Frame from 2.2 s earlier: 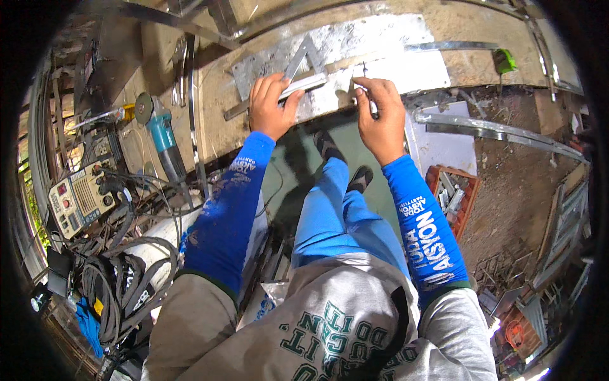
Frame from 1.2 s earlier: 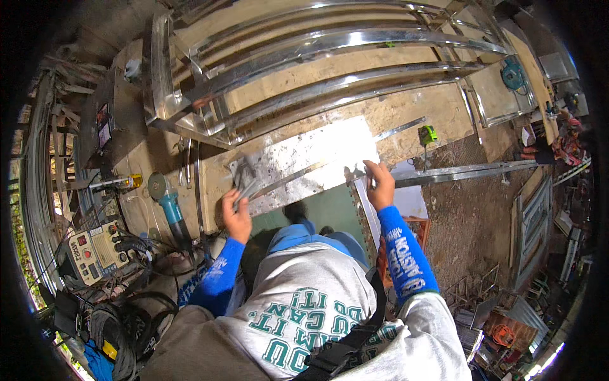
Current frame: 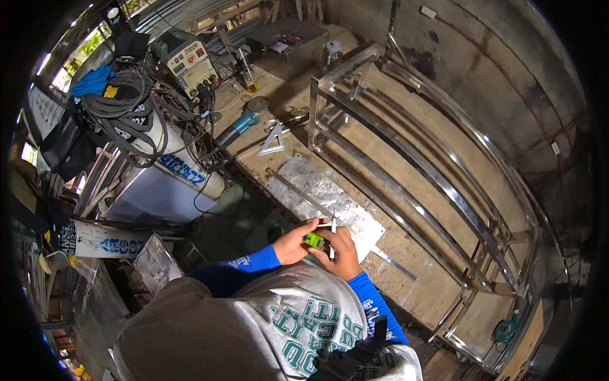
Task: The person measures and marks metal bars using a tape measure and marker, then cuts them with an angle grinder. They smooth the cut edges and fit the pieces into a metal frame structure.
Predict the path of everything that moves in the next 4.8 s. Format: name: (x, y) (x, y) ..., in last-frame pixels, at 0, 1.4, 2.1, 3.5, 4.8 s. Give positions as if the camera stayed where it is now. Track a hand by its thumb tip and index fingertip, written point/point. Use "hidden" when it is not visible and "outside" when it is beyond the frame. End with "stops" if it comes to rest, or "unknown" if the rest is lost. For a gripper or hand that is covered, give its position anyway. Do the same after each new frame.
white marker pen: (332, 235) (344, 234) (317, 241) hidden hidden
green tape measure: (314, 241) (292, 231) hidden (293, 105) (293, 105)
teal angle grinder: (241, 125) (241, 125) (241, 125) (248, 130) (343, 284)
left hand: (313, 220)/(328, 224) (314, 234)/(306, 223) (295, 246)/(294, 236) (241, 152)/(235, 133) (288, 232)/(297, 222)
right hand: (316, 250)/(322, 235) (374, 219)/(347, 230) (320, 222)/(311, 236) (282, 196)/(281, 193) (365, 301)/(347, 278)

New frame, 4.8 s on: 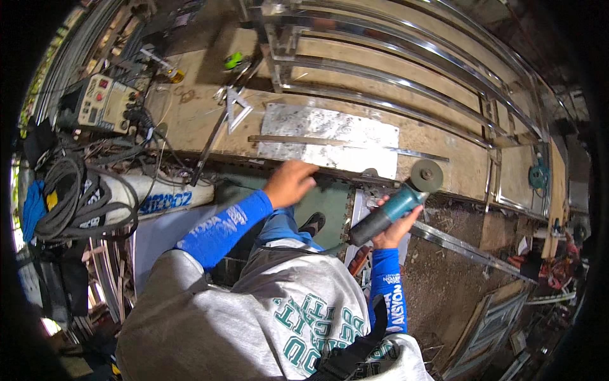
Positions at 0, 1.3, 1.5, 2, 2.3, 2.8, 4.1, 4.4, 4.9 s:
teal angle grinder: (398, 204) (393, 188) (393, 181) (392, 181) (392, 180) (393, 180) (394, 178) (394, 178) (393, 173)
long steel square tube: (350, 145) (386, 144) (380, 143) (380, 143) (380, 143) (380, 144) (375, 142) stops
left hand: (313, 186)/(314, 170) (347, 155)/(350, 147) (346, 151)/(350, 142) stops
right hand: (423, 209)/(395, 196) (406, 188)/(392, 199) (407, 180)/(393, 193) (406, 177)/(394, 190) (406, 175)/(394, 188) (406, 173)/(394, 187) (408, 171)/(397, 178) (408, 171)/(398, 178) (409, 166)/(398, 175)

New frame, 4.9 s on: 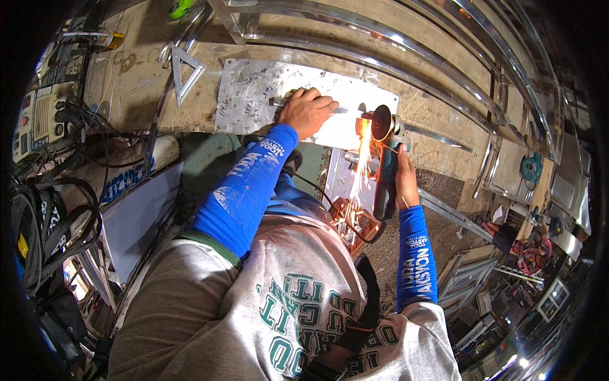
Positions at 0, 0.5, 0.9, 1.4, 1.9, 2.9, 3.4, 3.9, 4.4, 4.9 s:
teal angle grinder: (387, 162) (392, 169) (381, 178) (377, 175) (379, 174) (381, 171) (383, 168) (385, 165) (388, 175) (379, 178)
left hand: (331, 116)/(337, 104) (331, 115)/(336, 104) (329, 115)/(337, 106) (327, 115)/(336, 107) (328, 115)/(335, 107) (328, 117)/(337, 109) (328, 118)/(337, 109) (329, 117)/(337, 109) (329, 118)/(338, 112) (324, 122)/(334, 117)
right hand: (404, 145)/(388, 148) (411, 156)/(390, 161) (397, 166)/(381, 172) (393, 160)/(376, 169) (394, 159)/(377, 169) (398, 155)/(383, 155) (400, 156)/(386, 153) (401, 151)/(382, 157) (406, 163)/(387, 168) (397, 165)/(380, 172)

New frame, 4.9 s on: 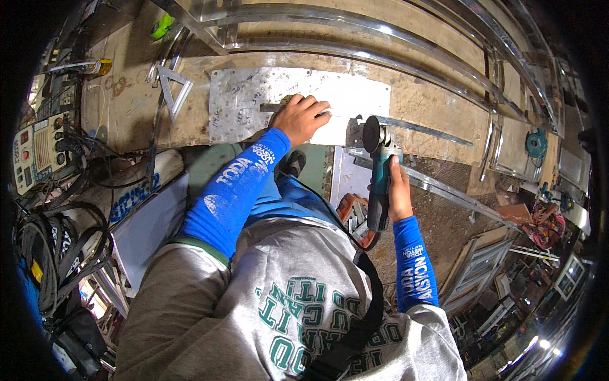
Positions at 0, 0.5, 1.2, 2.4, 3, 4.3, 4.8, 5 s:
long steel square tube: (364, 118) (364, 116) (363, 116) (351, 116) (359, 116) (355, 119) stops
right hand: (396, 157)/(380, 165) (395, 155)/(379, 165) (393, 154)/(377, 162) (401, 145)/(382, 153) (406, 161)/(386, 167) (393, 158)/(376, 167) stops

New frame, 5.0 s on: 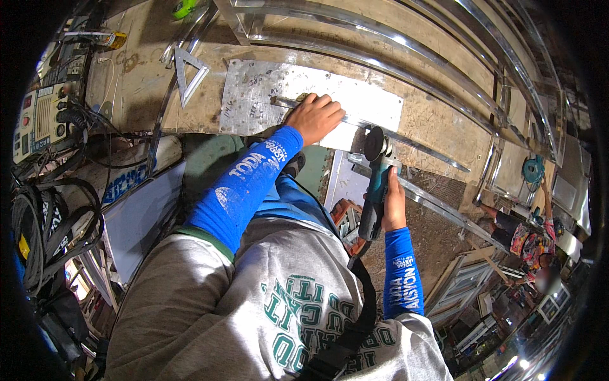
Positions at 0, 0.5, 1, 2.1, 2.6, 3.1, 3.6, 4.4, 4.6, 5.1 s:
teal angle grinder: (378, 182) (382, 180) (381, 179) (381, 175) (407, 180) (414, 222) (416, 224) (381, 155) (358, 119) (352, 90)
long steel square tube: (369, 126) (367, 128) (365, 125) (444, 167) stops
short steel square tube: hidden hidden hidden (317, 110) (316, 111) (294, 88) (313, 67) outside outside outside
left hand: (337, 122)/(341, 114) (336, 124)/(341, 114) (337, 124)/(341, 115) (337, 124)/(341, 116) (335, 123)/(337, 113) (312, 90)/(304, 84) (342, 77)/(333, 53) outside outside outside
right hand: (396, 168)/(377, 174) (400, 166)/(382, 164) (399, 164)/(382, 162) (400, 161)/(381, 165) (435, 181)/(406, 172) (435, 229)/(417, 212) (436, 228)/(423, 214) (379, 157)/(386, 144) (352, 122)/(366, 111) (329, 97)/(365, 86)

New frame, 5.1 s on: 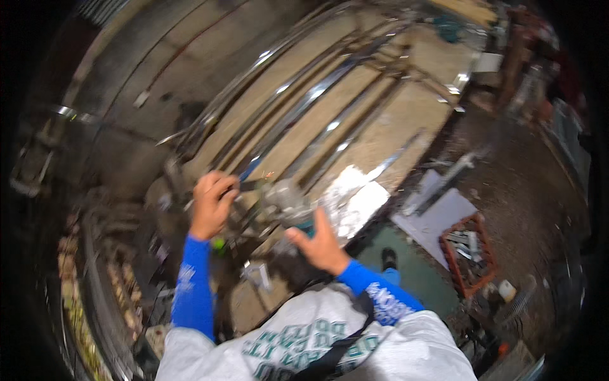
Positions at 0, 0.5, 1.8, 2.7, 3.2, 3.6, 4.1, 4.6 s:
teal angle grinder: (295, 217) (288, 211) (305, 207) (305, 219) (289, 213) (304, 218) (305, 209) (333, 222)
short steel square tube: (231, 189) (230, 189) (224, 191) (223, 190) (223, 186) (225, 183) (223, 180) (247, 219)
left hand: (235, 193)/(234, 184) (231, 193)/(226, 189) (235, 196)/(232, 186) (230, 187)/(232, 183) (228, 183)/(231, 180) (227, 179)/(232, 179) (227, 175)/(227, 183) (261, 223)/(249, 211)
right hand: (287, 232)/(302, 206) (281, 227)/(297, 208) (294, 225)/(316, 203) (295, 236)/(317, 204) (280, 229)/(292, 202) (290, 232)/(306, 209) (292, 223)/(311, 202) (326, 228)/(327, 224)

